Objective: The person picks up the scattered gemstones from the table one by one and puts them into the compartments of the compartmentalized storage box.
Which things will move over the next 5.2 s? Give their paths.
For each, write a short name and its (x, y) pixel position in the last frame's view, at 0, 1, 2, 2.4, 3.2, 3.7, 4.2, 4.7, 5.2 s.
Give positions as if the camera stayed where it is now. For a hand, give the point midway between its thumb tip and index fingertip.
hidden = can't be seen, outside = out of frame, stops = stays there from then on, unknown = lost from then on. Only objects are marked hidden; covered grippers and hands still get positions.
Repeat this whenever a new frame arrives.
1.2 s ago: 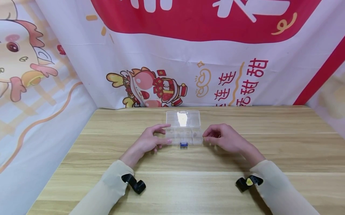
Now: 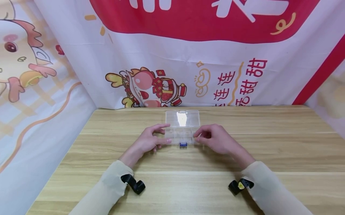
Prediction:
small gemstone: (193, 137) (182, 135) (181, 138) stops
small gemstone: hidden hidden hidden hidden hidden (246, 156) (245, 157) (239, 155) (226, 141)
right hand: (192, 138) (179, 136) (180, 136) (200, 135) (234, 148) (241, 155) (241, 158) (236, 154) (224, 143)

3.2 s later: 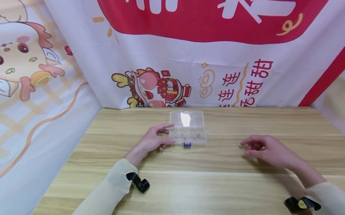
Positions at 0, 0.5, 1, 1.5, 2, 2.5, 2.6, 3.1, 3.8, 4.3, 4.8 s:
small gemstone: hidden (250, 158) (250, 158) (243, 156) (230, 142) (218, 139) (216, 139) (208, 138) (200, 138) (193, 136) (186, 136)
right hand: (238, 149) (246, 156) (246, 159) (240, 156) (228, 143) (217, 141) (215, 141) (208, 140) (198, 140) (192, 138) (184, 138)

